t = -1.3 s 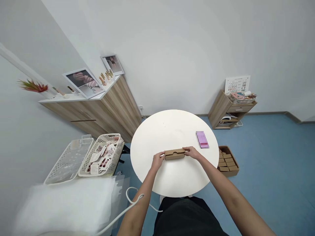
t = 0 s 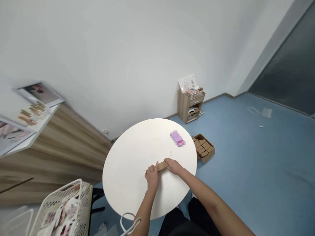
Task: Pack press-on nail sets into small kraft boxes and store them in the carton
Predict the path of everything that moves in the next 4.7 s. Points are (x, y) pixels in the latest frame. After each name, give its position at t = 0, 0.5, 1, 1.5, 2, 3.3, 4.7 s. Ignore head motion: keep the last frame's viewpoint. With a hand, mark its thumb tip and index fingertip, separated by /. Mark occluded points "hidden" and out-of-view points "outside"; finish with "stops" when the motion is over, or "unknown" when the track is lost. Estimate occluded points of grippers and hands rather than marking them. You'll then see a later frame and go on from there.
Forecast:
small kraft box: (163, 166) (203, 148) (234, 140) (215, 128) (201, 135) hidden hidden
left hand: (157, 171)/(158, 162) (196, 150)/(197, 143) (231, 143)/(225, 135) (211, 145)/(206, 141) (205, 143)/(199, 140) (208, 142)/(203, 141) outside
right hand: (168, 167)/(163, 160) (209, 150)/(205, 143) (241, 140)/(235, 137) (219, 129)/(215, 126) (204, 134)/(201, 134) (210, 134)/(208, 137) (83, 221)/(82, 222)

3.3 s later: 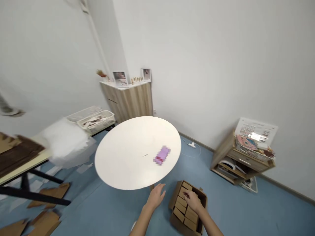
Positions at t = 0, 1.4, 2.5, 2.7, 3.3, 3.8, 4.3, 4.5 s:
clear plastic hinged case: (95, 108) (95, 108) (95, 109) (84, 108) (77, 110) (96, 122) (111, 140) (111, 144)
left hand: (164, 191)/(166, 185) (52, 146)/(57, 141) (77, 128)/(77, 121) (77, 126)/(78, 120) (80, 112)/(87, 112) (98, 124)/(107, 124) (108, 137)/(112, 140) (107, 140)/(110, 143)
right hand: (182, 193)/(178, 192) (90, 125)/(91, 126) (95, 111)/(98, 110) (88, 108)/(89, 109) (76, 111)/(80, 110) (96, 124)/(102, 123) (117, 139)/(118, 143) (118, 146)/(118, 149)

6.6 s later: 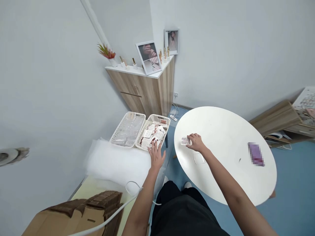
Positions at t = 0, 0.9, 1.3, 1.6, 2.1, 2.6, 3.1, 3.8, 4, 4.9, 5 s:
clear plastic hinged case: (199, 159) (199, 159) (205, 156) (209, 156) (209, 156) (208, 156) (206, 141) (207, 138) stops
press-on nail set card: (186, 141) (206, 157) (212, 157) (212, 157) (213, 156) (211, 156) (207, 141) (207, 138) stops
left hand: (164, 151)/(162, 143) (197, 168)/(195, 156) (198, 165)/(196, 153) (202, 169)/(201, 157) (202, 168)/(205, 158) (204, 168)/(203, 156) (204, 173)/(197, 155) (203, 167)/(199, 156) (186, 167)/(187, 164) (142, 196)/(138, 185) (142, 196)/(138, 185)
right hand: (187, 146)/(187, 138) (202, 159)/(201, 151) (215, 158)/(212, 156) (214, 153)/(209, 151) (209, 165)/(206, 158) (208, 164)/(206, 155) (207, 146)/(206, 138) (195, 147)/(194, 139) (184, 153)/(181, 145) (152, 194)/(143, 181) (151, 191)/(143, 182)

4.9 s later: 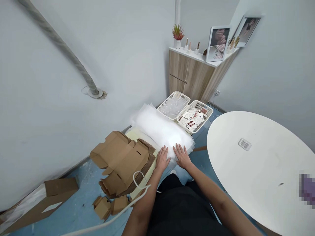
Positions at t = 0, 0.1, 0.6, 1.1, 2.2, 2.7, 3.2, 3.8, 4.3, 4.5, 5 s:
clear plastic hinged case: (245, 144) (245, 144) (245, 144) (245, 144) (245, 144) (245, 144) (245, 144) (245, 144) (245, 144) (243, 139) (240, 139)
press-on nail set card: (245, 144) (245, 144) (245, 144) (245, 144) (245, 144) (245, 144) (245, 144) (245, 144) (245, 144) (243, 139) (239, 139)
white foam wrapping sheet: (161, 129) (161, 129) (163, 131) (184, 137) (228, 158) (222, 156) (228, 153) (243, 159) (239, 159) (240, 161) (240, 161)
left hand: (169, 157)/(168, 148) (168, 157)/(168, 148) (171, 149)/(172, 143) (204, 151)/(209, 146) (215, 153)/(213, 146) (219, 150)/(216, 142) (232, 147)/(233, 143) (249, 176)/(255, 169) (245, 161)/(251, 155) (240, 147)/(246, 141) (239, 143)/(241, 137)
right hand: (176, 160)/(173, 147) (177, 158)/(173, 148) (183, 149)/(178, 144) (228, 151)/(222, 143) (269, 195)/(264, 190) (246, 157)/(243, 152) (253, 154)/(251, 153) (273, 161)/(275, 162) (248, 174)/(252, 165) (246, 173)/(252, 164) (246, 173)/(252, 164)

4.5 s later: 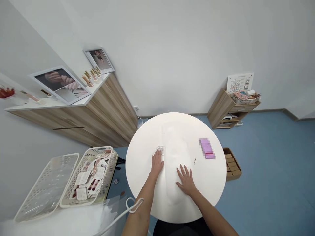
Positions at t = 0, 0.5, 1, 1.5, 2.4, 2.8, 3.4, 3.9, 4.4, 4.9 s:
clear plastic hinged case: (160, 151) (159, 152) (166, 165) (182, 176) (185, 179) (185, 179) hidden hidden hidden hidden
press-on nail set card: (160, 151) (159, 152) (166, 165) hidden hidden hidden hidden hidden hidden hidden
left hand: (161, 162)/(162, 151) (159, 157)/(158, 150) (167, 170)/(165, 160) (183, 181)/(184, 170) (178, 202)/(182, 196) (177, 190)/(177, 189) (184, 192)/(187, 180) (182, 187)/(185, 177) (183, 193)/(185, 186) (179, 177)/(178, 174)
right hand: (177, 182)/(176, 169) (177, 182)/(176, 169) (180, 181)/(179, 168) (192, 195)/(188, 186) (198, 196)/(194, 194) (198, 184)/(195, 184) (194, 175)/(196, 178) (192, 186)/(188, 179) (194, 188)/(189, 186) (187, 174)/(185, 170)

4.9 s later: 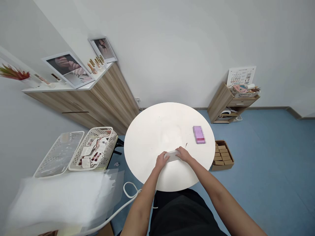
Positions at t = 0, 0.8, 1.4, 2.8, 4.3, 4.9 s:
left hand: (169, 156)/(169, 154) (170, 162)/(173, 152) (171, 165)/(172, 162) (171, 166)/(173, 158) (176, 166)/(173, 154) (176, 167)/(173, 154)
right hand: (177, 155)/(175, 152) (177, 162)/(174, 153) (178, 164)/(176, 160) (177, 164)/(174, 158) (181, 156)/(185, 151) (178, 156)/(179, 157)

